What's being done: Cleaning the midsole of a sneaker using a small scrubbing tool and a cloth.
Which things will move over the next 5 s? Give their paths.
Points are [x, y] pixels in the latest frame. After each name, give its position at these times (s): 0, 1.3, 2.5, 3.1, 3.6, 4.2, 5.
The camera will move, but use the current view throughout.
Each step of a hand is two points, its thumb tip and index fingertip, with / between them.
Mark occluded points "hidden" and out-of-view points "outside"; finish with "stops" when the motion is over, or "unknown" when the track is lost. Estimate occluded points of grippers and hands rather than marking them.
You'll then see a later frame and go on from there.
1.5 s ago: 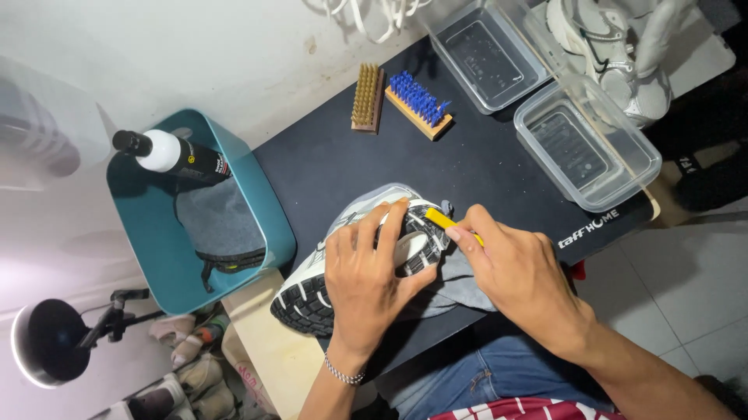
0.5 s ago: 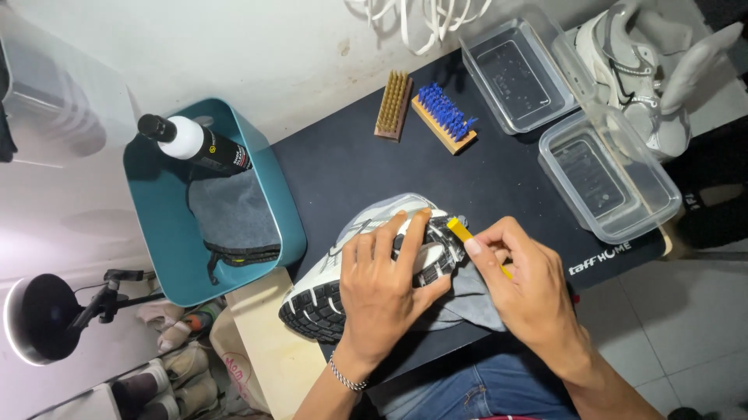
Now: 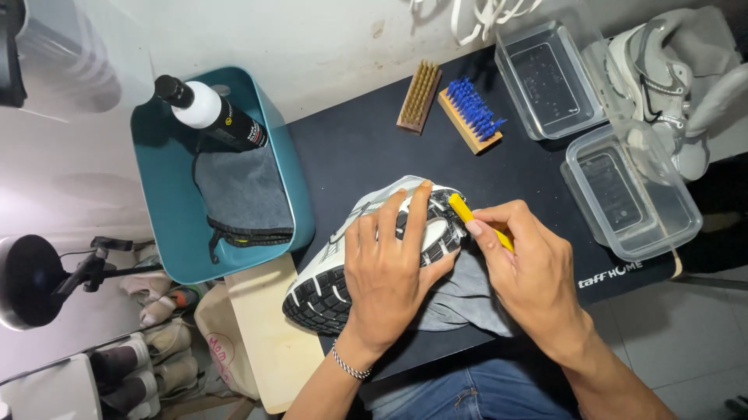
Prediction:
small yellow-handled brush: [484, 225] [509, 241] [539, 237] [520, 211] [496, 225] [492, 246] [506, 272]
left hand: [466, 248]/[424, 186] [460, 244]/[419, 184] [467, 252]/[424, 194] [460, 268]/[431, 201] [464, 272]/[432, 207] [462, 270]/[428, 202] [454, 283]/[415, 197]
right hand: [477, 225]/[481, 220] [503, 238]/[510, 236] [508, 226]/[511, 226] [490, 214]/[483, 218] [480, 222]/[483, 216] [478, 242]/[482, 240] [484, 265]/[488, 266]

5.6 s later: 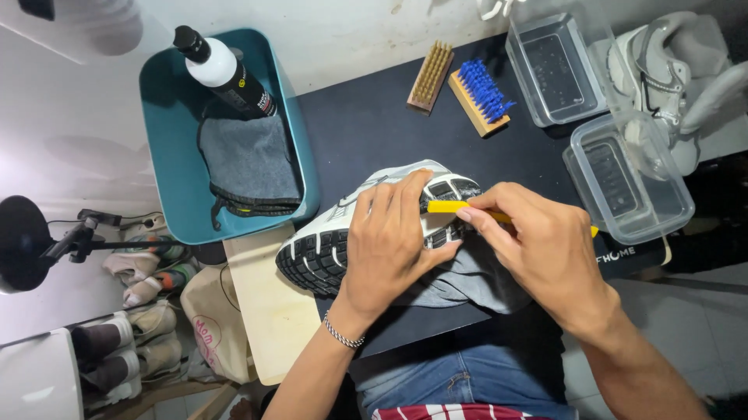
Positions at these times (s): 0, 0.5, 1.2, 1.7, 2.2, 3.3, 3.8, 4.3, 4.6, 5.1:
white sneaker with black tread: [378, 229] [378, 226] [363, 222] [376, 224] [382, 220] [374, 222] [383, 219] stops
small yellow-handled brush: [503, 216] [532, 179] [507, 169] stops
light gray cloth: [470, 282] [470, 282] [443, 272] [486, 255] [445, 255] [444, 243] [461, 253] [462, 237] [460, 249] [460, 245]
left hand: [468, 243]/[427, 175] [465, 229]/[412, 162] [415, 258]/[374, 175] [425, 251]/[378, 180] [431, 248]/[381, 177] [378, 207]/[390, 175] [431, 240]/[389, 174] [430, 241]/[394, 173] [434, 242]/[389, 173] [435, 241]/[385, 171]
right hand: [467, 211]/[476, 212] [527, 196]/[531, 157] [466, 287]/[483, 255] [536, 255]/[546, 230] [437, 234]/[442, 225] [425, 241]/[427, 230] [470, 232]/[479, 220] [452, 235]/[454, 231] [468, 232]/[475, 224] [469, 215]/[480, 204]

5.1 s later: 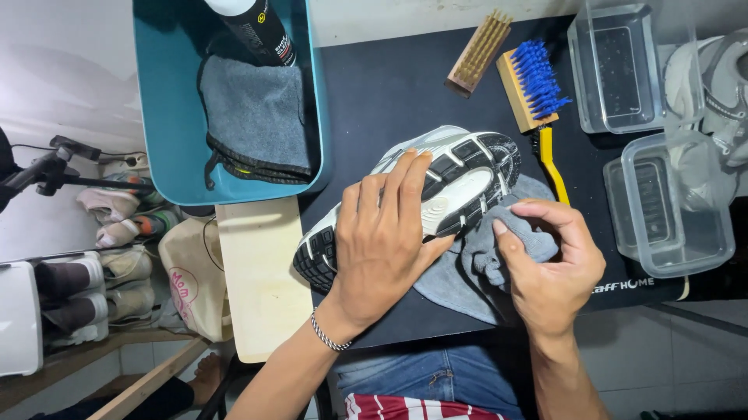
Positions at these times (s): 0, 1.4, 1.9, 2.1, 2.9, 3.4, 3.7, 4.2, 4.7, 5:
light gray cloth: [491, 254] [499, 254] [490, 254] [497, 257] [487, 263] [515, 253] [505, 255] [494, 267] [499, 262] [505, 261]
left hand: [457, 241]/[422, 157] [459, 238]/[433, 161] [459, 243]/[440, 166] [464, 237]/[434, 160] [460, 238]/[457, 173] [469, 233]/[435, 159] [465, 233]/[440, 162] [460, 242]/[446, 166] [469, 235]/[443, 162] [464, 237]/[442, 158]
right hand: [502, 221]/[518, 211] [518, 208]/[544, 199] [496, 217]/[520, 208] [512, 214]/[546, 194] [509, 209]/[531, 174] [549, 199]/[594, 155] [523, 184]/[577, 127] [513, 220]/[537, 186] [514, 205]/[558, 175] [514, 192]/[575, 153]

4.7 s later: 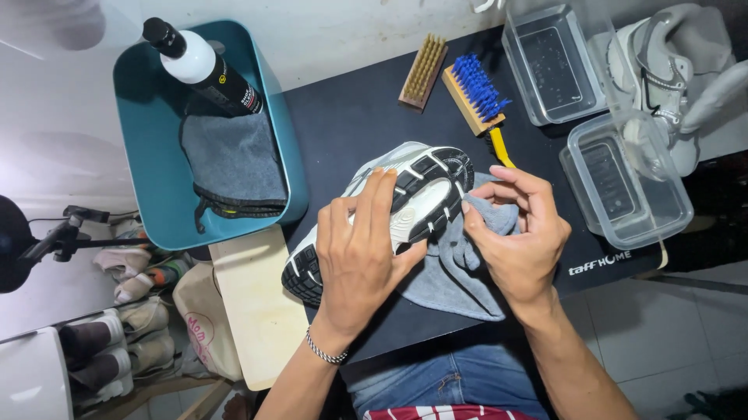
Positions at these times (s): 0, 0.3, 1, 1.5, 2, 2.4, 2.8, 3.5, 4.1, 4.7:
white sneaker with black tread: [378, 222] [378, 218] [377, 222] [379, 230] [388, 234] [386, 230] [383, 228] [389, 232] [386, 230] [379, 228]
light gray cloth: [462, 257] [464, 254] [478, 230] [465, 255] [504, 235] [482, 253] [480, 255] [482, 268] [481, 264] [473, 256]
left hand: [433, 236]/[391, 175] [431, 239]/[390, 172] [435, 237]/[383, 176] [447, 265]/[407, 185] [449, 267]/[408, 189] [448, 270]/[411, 189] [451, 266]/[412, 186] [452, 263]/[414, 191] [449, 261]/[412, 192] [445, 260]/[420, 194]
right hand: [467, 202]/[496, 169] [462, 190]/[503, 147] [518, 159]/[566, 127] [458, 209]/[462, 170] [564, 204]/[588, 161] [480, 193]/[514, 163] [469, 198]/[473, 179] [484, 254]/[483, 241] [481, 223]/[486, 220] [459, 201]/[465, 190]

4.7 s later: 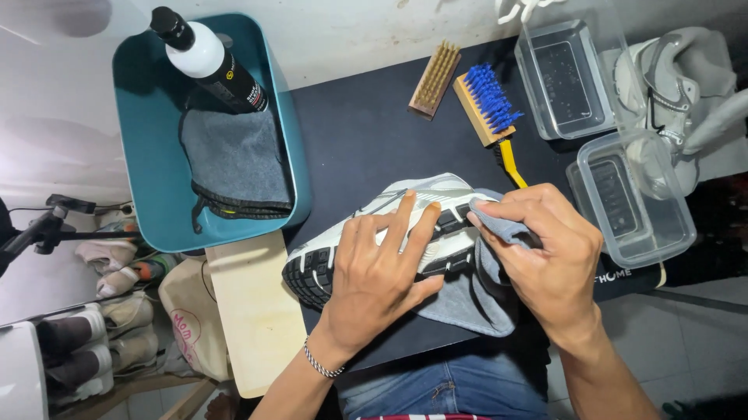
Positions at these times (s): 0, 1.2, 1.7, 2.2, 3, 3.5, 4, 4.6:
white sneaker with black tread: [388, 239] [397, 241] [399, 232] [398, 227] [398, 284] [405, 278] stops
light gray cloth: [485, 274] [462, 254] [474, 251] [482, 255] [523, 251] [479, 264] [491, 245] [487, 264]
left hand: [453, 275]/[433, 207] [372, 305]/[307, 248] [399, 306]/[309, 249] [384, 349]/[337, 259] [394, 366]/[307, 323] [411, 350]/[329, 312] [417, 352]/[341, 314] [408, 352]/[329, 313]
right hand: [473, 217]/[481, 206] [456, 252]/[456, 222] [435, 297]/[424, 284] [488, 265]/[490, 232] [578, 242]/[581, 202] [461, 307]/[464, 283] [484, 234]/[493, 226] [456, 300]/[468, 286]

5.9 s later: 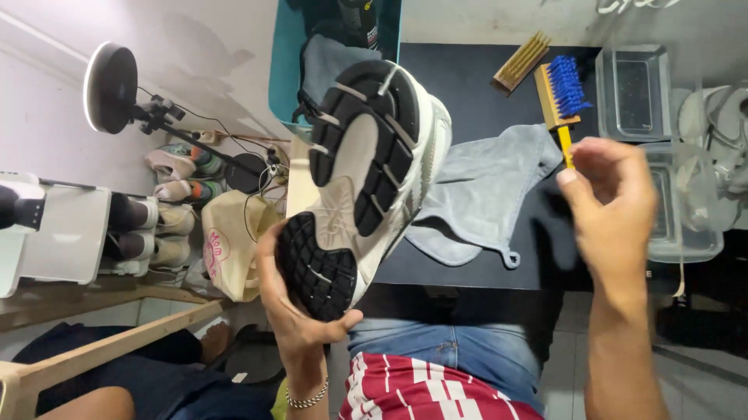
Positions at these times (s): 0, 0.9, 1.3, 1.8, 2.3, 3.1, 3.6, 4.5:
white sneaker with black tread: [362, 187] [490, 220] [495, 170] [472, 183] [475, 176] [480, 189] [500, 194] [501, 178]
light gray cloth: [485, 192] [485, 192] [485, 192] [485, 192] [512, 183] [406, 204] [421, 199] [411, 156]
left hand: [358, 312]/[285, 220] [439, 160]/[418, 133] [523, 129]/[478, 73] [427, 153]/[414, 131] [408, 180]/[389, 195] [380, 214]/[352, 199] [357, 200]/[356, 213] [480, 198]/[475, 172]
right hand: [565, 173]/[584, 147] [572, 236]/[545, 209] [489, 271]/[508, 240] [468, 288]/[505, 250] [479, 282]/[482, 201] [493, 293]/[487, 240] [511, 294]/[520, 280] [494, 275]/[492, 250]

